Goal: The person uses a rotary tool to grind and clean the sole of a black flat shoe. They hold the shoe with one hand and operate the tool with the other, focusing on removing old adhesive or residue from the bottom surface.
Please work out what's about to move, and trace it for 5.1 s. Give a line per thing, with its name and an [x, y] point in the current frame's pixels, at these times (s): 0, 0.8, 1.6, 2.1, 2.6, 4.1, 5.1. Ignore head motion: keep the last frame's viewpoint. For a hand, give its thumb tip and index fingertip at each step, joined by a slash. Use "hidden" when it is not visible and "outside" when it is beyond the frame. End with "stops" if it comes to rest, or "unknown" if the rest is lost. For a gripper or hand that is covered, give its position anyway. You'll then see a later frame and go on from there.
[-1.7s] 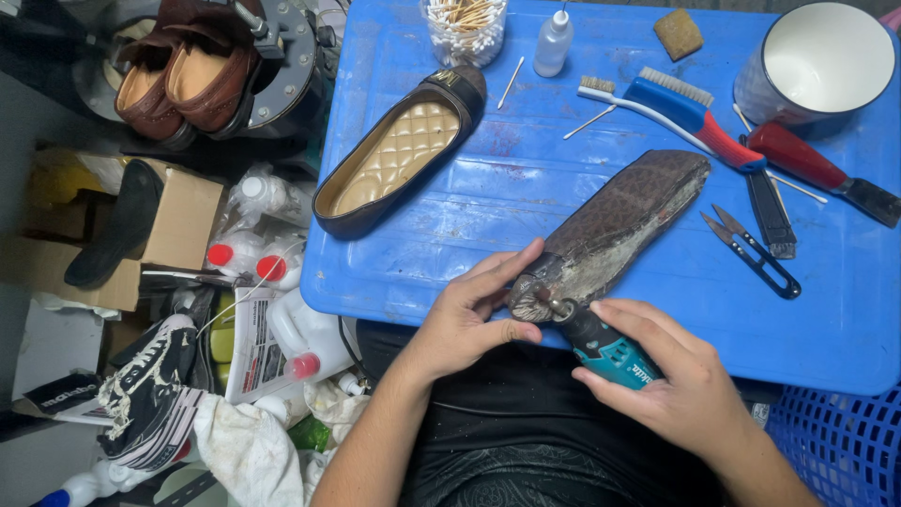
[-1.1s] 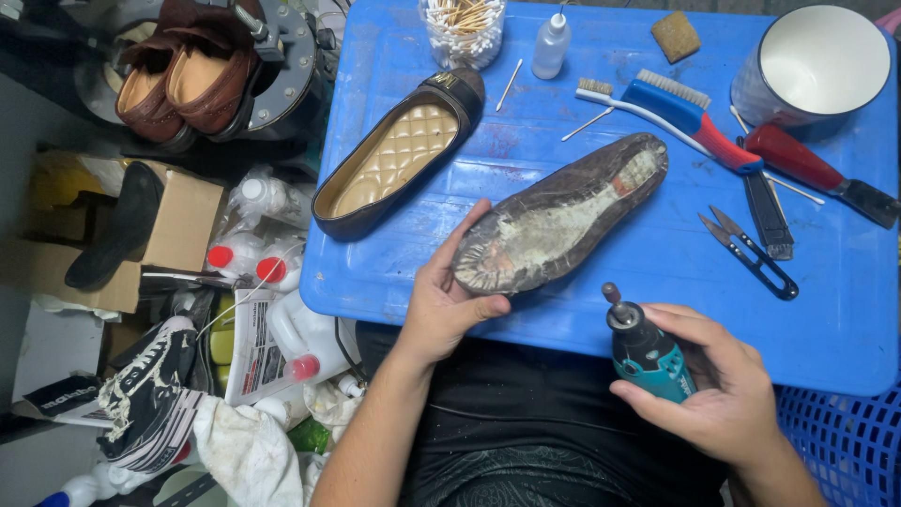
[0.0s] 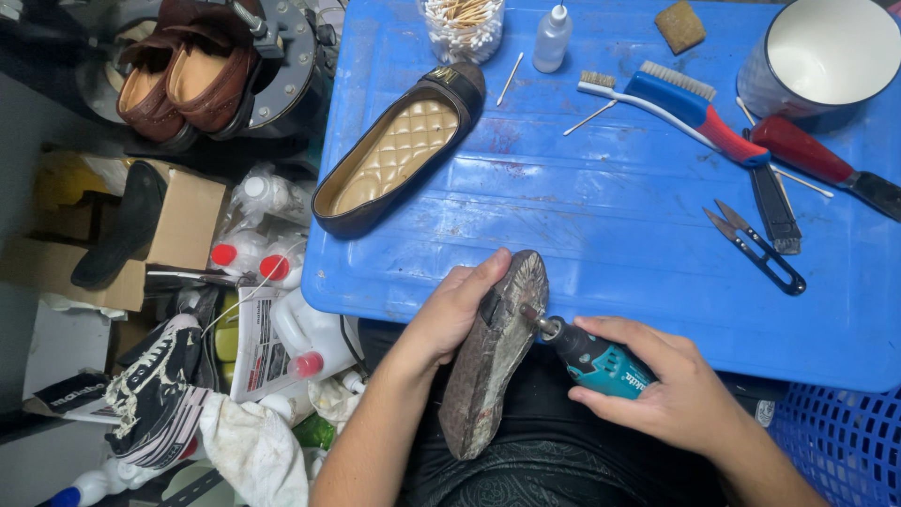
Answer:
teal rotary tool: [605, 366] [666, 321] [684, 294] [675, 296] [706, 296] [768, 306] [764, 331]
dark flat shoe with gold insole: [493, 352] [488, 260] [453, 192] stops
dark flat shoe with gold insole: [400, 149] [400, 149] [400, 149] [400, 149] [451, 121] [637, 214] [637, 214]
left hand: [501, 253]/[532, 289] [548, 139]/[541, 184] [694, 417]/[633, 358] [465, 215]/[419, 217] [447, 255]/[412, 238] [595, 190]/[593, 109] [715, 426]/[701, 382]
right hand: [580, 400]/[581, 322] [668, 297]/[644, 246] [699, 255]/[682, 212] [673, 267]/[662, 210] [707, 266]/[683, 203] [787, 269]/[742, 226] [772, 263]/[729, 222]

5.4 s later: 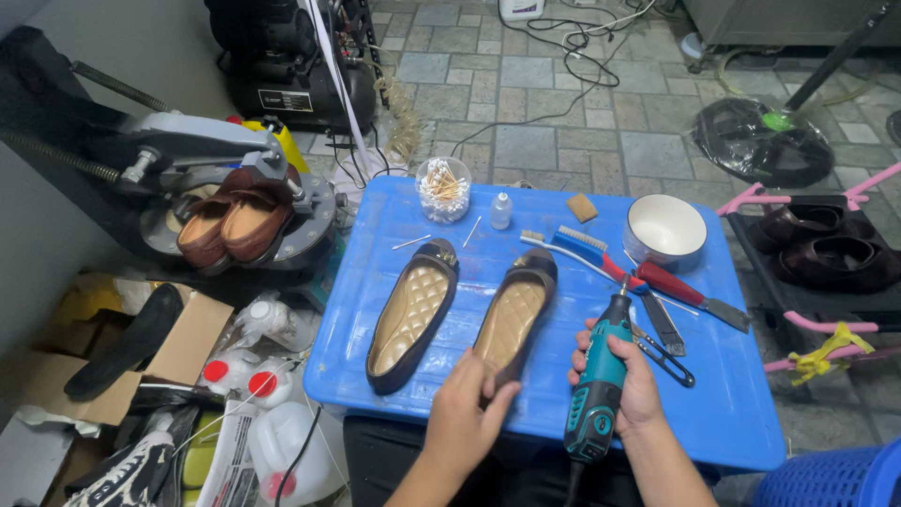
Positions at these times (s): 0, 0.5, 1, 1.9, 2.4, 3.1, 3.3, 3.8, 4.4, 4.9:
teal rotary tool: [601, 377] [599, 369] [584, 366] [588, 386] [592, 402] [575, 397] [570, 395] [563, 394] [557, 400] [553, 402]
dark flat shoe with gold insole: [512, 321] [493, 332] [466, 331] [493, 370] [488, 393] stops
left hand: [513, 390]/[489, 387] [491, 393]/[469, 365] [570, 447]/[561, 409] [509, 405]/[464, 305] [519, 427]/[473, 339] [523, 408]/[493, 332] stops
right hand: [612, 337]/[590, 323] [614, 329]/[596, 318] [594, 331]/[580, 316] [585, 352]/[561, 335] [571, 404]/[563, 365] [549, 410]/[561, 360] [547, 408]/[555, 360] [540, 411]/[550, 362] [535, 413]/[546, 364] [531, 416]/[542, 365]

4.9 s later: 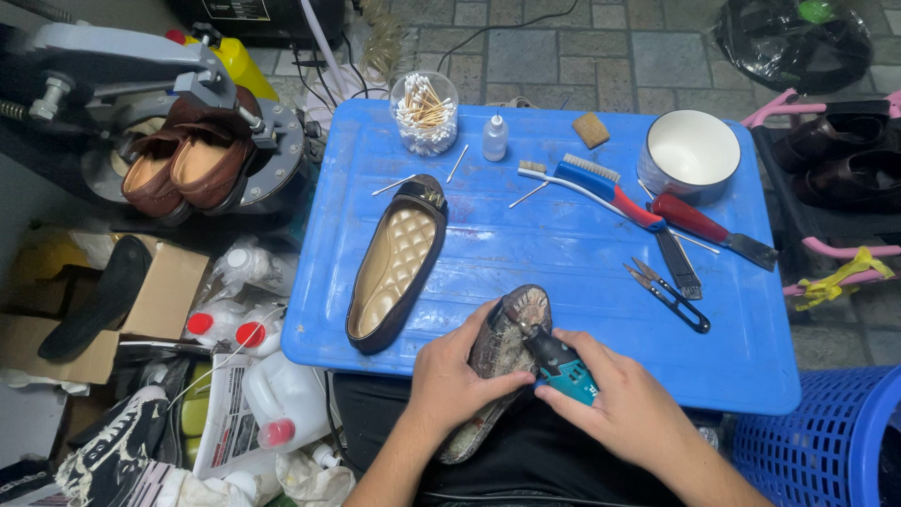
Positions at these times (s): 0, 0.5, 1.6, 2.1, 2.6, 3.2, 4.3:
teal rotary tool: [569, 376] [576, 372] [584, 363] [571, 375] [591, 371] [578, 378] [562, 375]
dark flat shoe with gold insole: [497, 369] [497, 371] [496, 367] [492, 369] [492, 343] [474, 353] [471, 355]
left hand: [533, 380]/[498, 298] [533, 382]/[499, 300] [534, 379]/[497, 296] [532, 380]/[498, 297] [520, 367]/[461, 305] [498, 390]/[474, 287] [510, 397]/[473, 297]
right hand: [543, 393]/[555, 331] [547, 387]/[563, 325] [553, 377]/[570, 321] [543, 391]/[557, 329] [557, 382]/[575, 325] [549, 390]/[566, 331] [535, 387]/[556, 332]

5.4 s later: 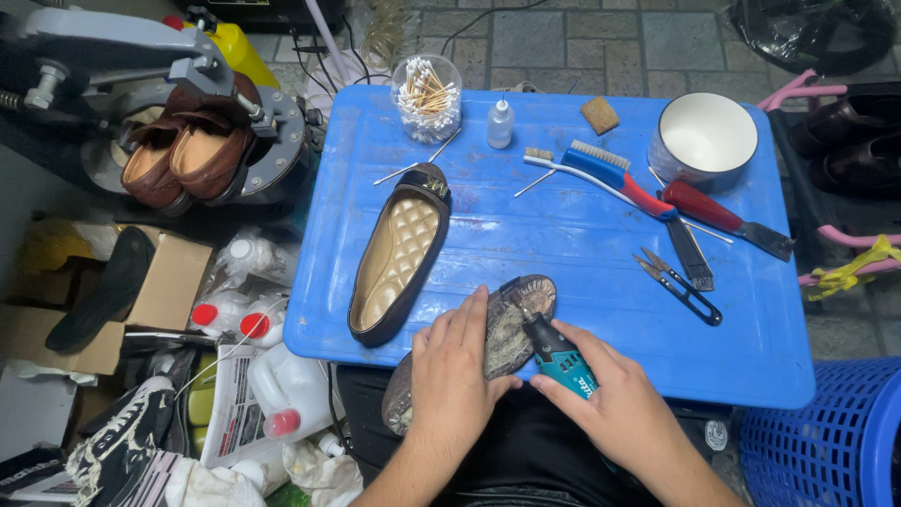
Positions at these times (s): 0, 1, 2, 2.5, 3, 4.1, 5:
teal rotary tool: [567, 370] [564, 374] [615, 329] [607, 332] [600, 332] stops
dark flat shoe with gold insole: [476, 349] [474, 349] [467, 295] [467, 295] [467, 295] [508, 293] [509, 292]
right hand: [538, 381]/[558, 321] [541, 390]/[555, 331] [615, 300]/[601, 267] [602, 304]/[591, 269] [603, 299]/[586, 267] [570, 345]/[579, 291] [569, 344]/[578, 284]

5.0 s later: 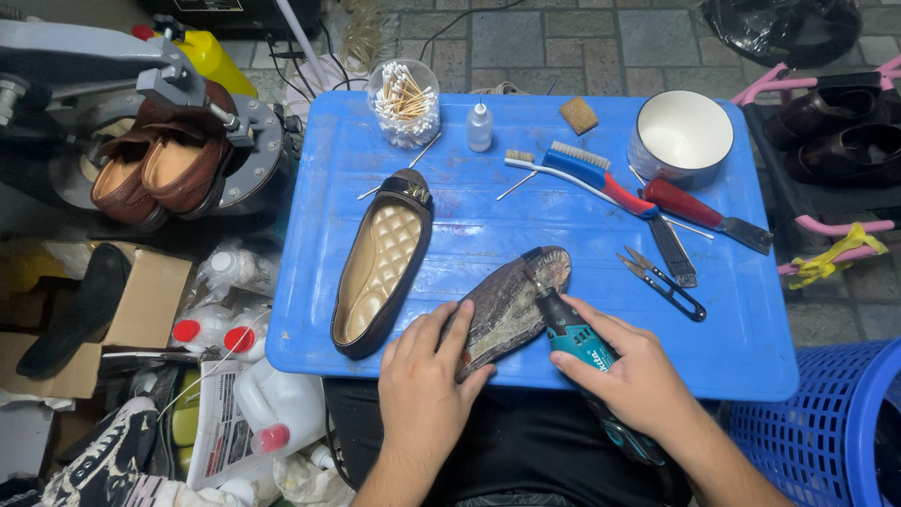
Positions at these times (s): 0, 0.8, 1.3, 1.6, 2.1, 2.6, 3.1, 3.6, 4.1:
right hand: [556, 363]/[563, 300] [550, 372]/[553, 305] [571, 366]/[573, 299] [566, 367]/[564, 300] [555, 376]/[551, 307] [553, 375]/[550, 308] [552, 379]/[548, 308] [550, 382]/[550, 315] [553, 370]/[556, 303]

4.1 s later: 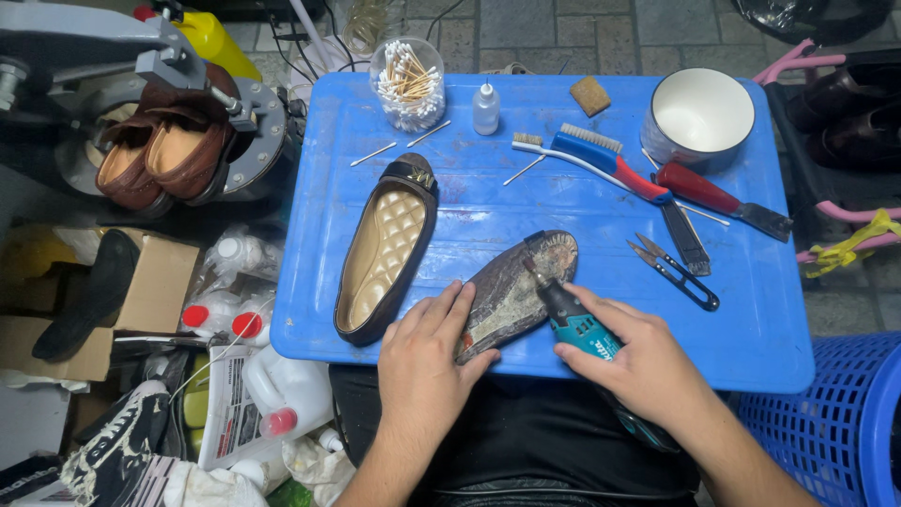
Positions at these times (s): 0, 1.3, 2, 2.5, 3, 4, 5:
teal rotary tool: [587, 338] [581, 346] [578, 343] [573, 351] [589, 360] [572, 353] [568, 361]
left hand: [494, 360]/[465, 283] [494, 361]/[465, 282] [494, 358]/[466, 281] [495, 358]/[467, 280] [474, 348]/[471, 273] unknown
right hand: [561, 354]/[565, 286] [558, 365]/[559, 297] [552, 367]/[549, 295] [549, 371]/[546, 299] [564, 379]/[561, 307] [549, 373]/[545, 302] [545, 379]/[542, 308]

